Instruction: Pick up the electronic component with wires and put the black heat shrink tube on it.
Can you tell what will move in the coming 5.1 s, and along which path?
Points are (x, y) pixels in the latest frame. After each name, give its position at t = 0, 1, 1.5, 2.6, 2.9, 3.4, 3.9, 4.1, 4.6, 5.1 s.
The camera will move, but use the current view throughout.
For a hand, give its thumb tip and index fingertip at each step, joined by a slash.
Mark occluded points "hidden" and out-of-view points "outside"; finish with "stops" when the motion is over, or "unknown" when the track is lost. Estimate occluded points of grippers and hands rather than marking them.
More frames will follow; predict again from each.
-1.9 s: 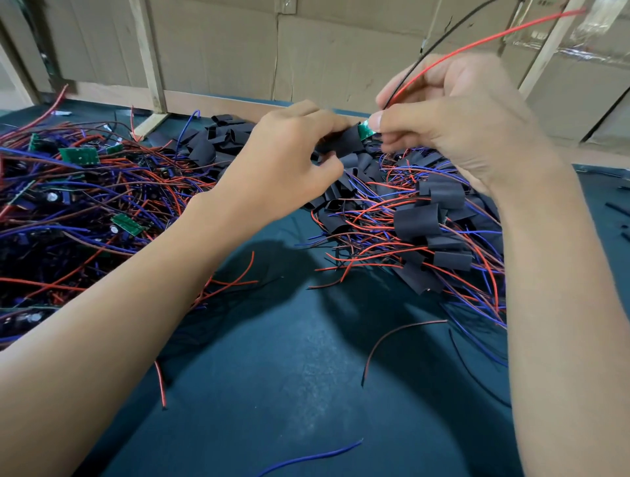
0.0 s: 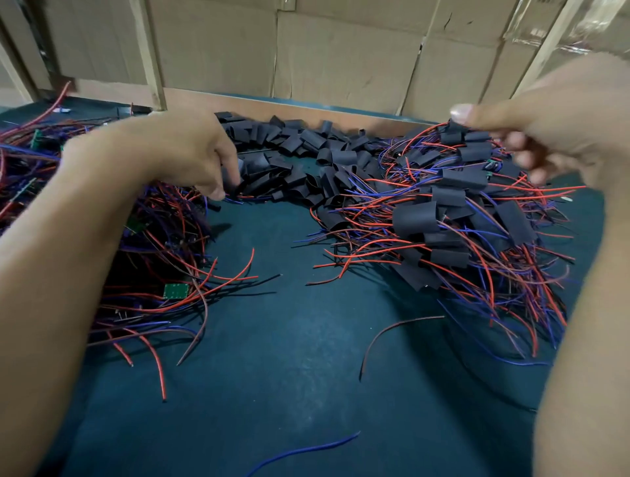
green circuit board with wires: hidden (298, 165) (351, 122) (405, 158) (406, 178) (417, 172) (442, 123) (458, 109) (443, 106) (399, 109)
black heat shrink tube: hidden hidden hidden hidden hidden (262, 159) (315, 142) (324, 134) (331, 119) (290, 108)

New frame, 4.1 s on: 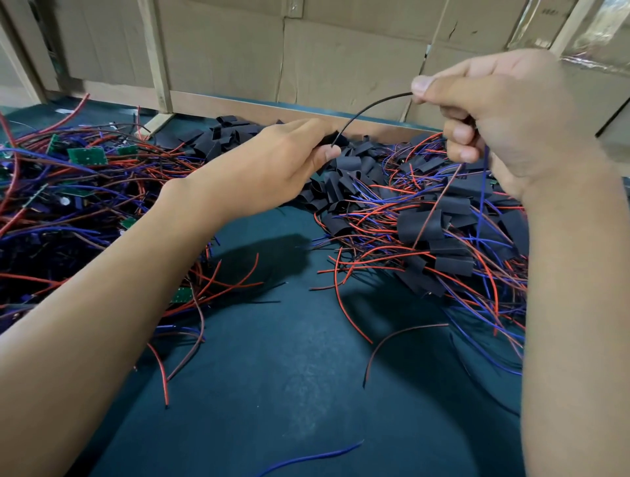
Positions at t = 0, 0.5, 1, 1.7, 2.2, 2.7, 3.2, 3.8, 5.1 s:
green circuit board with wires: (465, 120) (450, 117) (407, 119) (361, 134) (352, 147) (332, 260) (349, 272) (340, 275) (375, 290)
black heat shrink tube: (331, 142) (338, 127) (298, 115) (330, 142) (334, 157) (310, 262) (328, 274) (321, 277) (373, 292)
left hand: (331, 148)/(323, 151) (337, 127)/(342, 116) (307, 99)/(302, 107) (335, 150)/(344, 114) (344, 168)/(354, 115) (332, 280)/(337, 239) (334, 287)/(337, 237) (330, 285)/(339, 232) (323, 287)/(334, 264)
right hand: (416, 84)/(417, 104) (403, 86)/(414, 107) (400, 103)/(402, 113) (360, 131)/(360, 139) (359, 148)/(361, 156) (348, 263)/(345, 269) (358, 276)/(359, 277) (340, 291)/(356, 300) (430, 288)/(379, 275)

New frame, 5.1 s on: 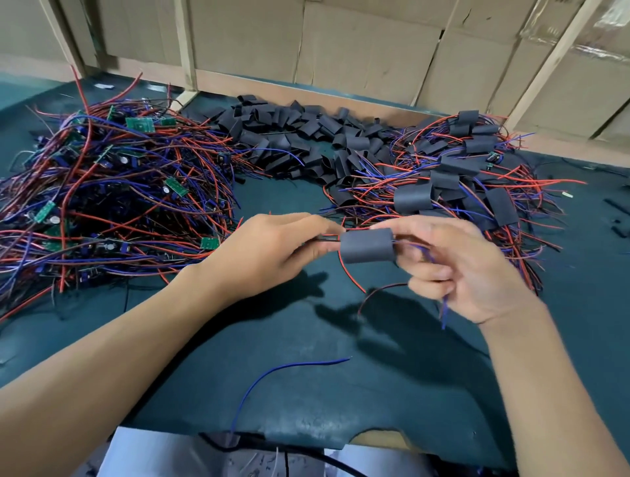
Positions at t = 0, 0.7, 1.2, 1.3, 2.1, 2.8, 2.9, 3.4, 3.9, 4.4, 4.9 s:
green circuit board with wires: (369, 245) (493, 220) hidden hidden hidden hidden hidden hidden hidden hidden hidden
black heat shrink tube: (367, 246) (493, 220) hidden hidden hidden hidden hidden hidden hidden hidden hidden
green circuit board with wires: hidden hidden (226, 146) (237, 145) (253, 226) (331, 232) (332, 212) (352, 267) (393, 229) (410, 225) (388, 236)
left hand: (328, 242)/(338, 226) (225, 218)/(225, 208) (260, 182)/(266, 181) (271, 175)/(272, 183) (364, 260)/(384, 242) (303, 229)/(301, 225) (302, 215)/(300, 213) (325, 254)/(326, 247) (278, 245)/(319, 223) (280, 179)/(275, 159) (284, 173)/(283, 160)
right hand: (408, 238)/(373, 233) (476, 212)/(470, 197) (482, 210)/(473, 193) (441, 216)/(430, 201) (347, 273)/(338, 266) (409, 223)/(403, 204) (427, 223)/(411, 207) (345, 269)/(335, 254) (391, 228)/(378, 243) (413, 231)/(394, 222) (388, 236)/(369, 225)

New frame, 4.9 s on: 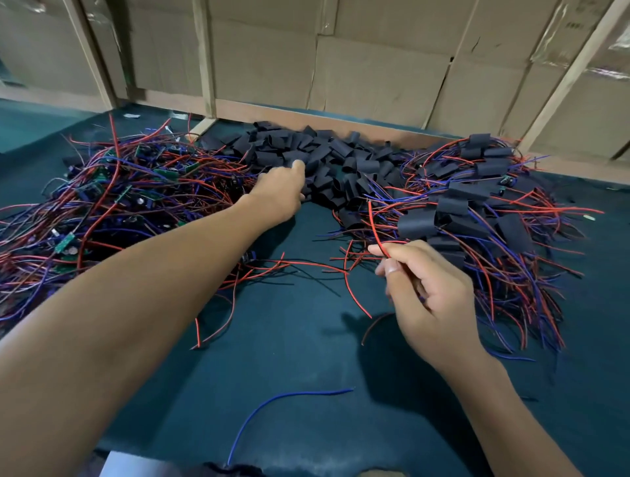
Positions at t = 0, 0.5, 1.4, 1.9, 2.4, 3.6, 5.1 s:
green circuit board with wires: (394, 262) (388, 261) (420, 287) (417, 271) (425, 220) (364, 258) hidden
black heat shrink tube: (294, 159) (326, 216) (322, 228) (307, 211) (298, 208) (352, 258) hidden
left hand: (294, 195)/(293, 183) (329, 234)/(337, 196) (308, 218)/(318, 219) (297, 214)/(306, 206) (291, 211)/(298, 203) (349, 257)/(356, 237) (327, 241)/(339, 225)
right hand: (393, 262)/(375, 250) (381, 255)/(372, 267) (388, 273)/(384, 270) (387, 254)/(403, 243) (437, 237)/(442, 217) (370, 261)/(381, 259) (447, 213)/(441, 198)

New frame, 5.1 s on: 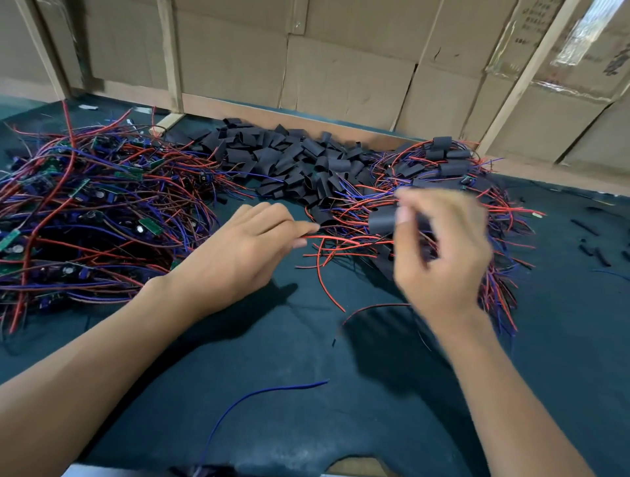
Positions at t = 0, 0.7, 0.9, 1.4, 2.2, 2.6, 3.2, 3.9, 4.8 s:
green circuit board with wires: hidden (319, 245) (322, 251) (308, 289) (340, 305) (349, 303) (357, 308) (369, 300) (372, 296)
black heat shrink tube: hidden hidden hidden hidden (293, 196) (316, 215) (334, 236) stops
left hand: (298, 237)/(310, 221) (312, 254)/(301, 247) (328, 261)/(311, 242) (276, 194)/(264, 188) (295, 204)/(294, 178) (315, 232)/(318, 187) (333, 249)/(342, 209) (327, 247)/(330, 201) (335, 239)/(330, 214)
right hand: (411, 208)/(405, 194) (328, 243)/(319, 231) (333, 238)/(321, 238) (363, 225)/(346, 222) (355, 226)/(340, 230) (354, 231)/(340, 226) (340, 236)/(336, 240) (356, 235)/(352, 241) (361, 236)/(364, 250)

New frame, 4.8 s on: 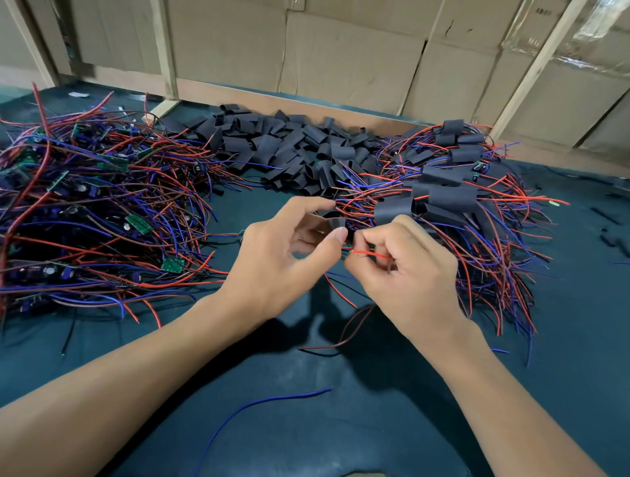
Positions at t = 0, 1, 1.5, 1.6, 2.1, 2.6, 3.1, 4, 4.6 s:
green circuit board with wires: (379, 295) (382, 300) (389, 301) (388, 302) (381, 315) (373, 292) (369, 305) (372, 301) (377, 299)
black heat shrink tube: (335, 226) (340, 238) (339, 240) (340, 245) (340, 244) (323, 216) (314, 218) (318, 240) (324, 221)
left hand: (339, 233)/(333, 205) (343, 250)/(334, 226) (340, 253)/(341, 215) (340, 255)/(343, 221) (335, 252)/(339, 227) (331, 235)/(330, 224) (316, 220)/(328, 225) (334, 243)/(324, 233) (323, 230)/(326, 206)
right hand: (367, 230)/(370, 244) (356, 244)/(358, 252) (352, 240)/(358, 258) (354, 247)/(363, 264) (350, 253)/(365, 261) (410, 190)/(370, 230) (378, 207)/(352, 225) (354, 237)/(374, 219) (352, 226)/(382, 233)

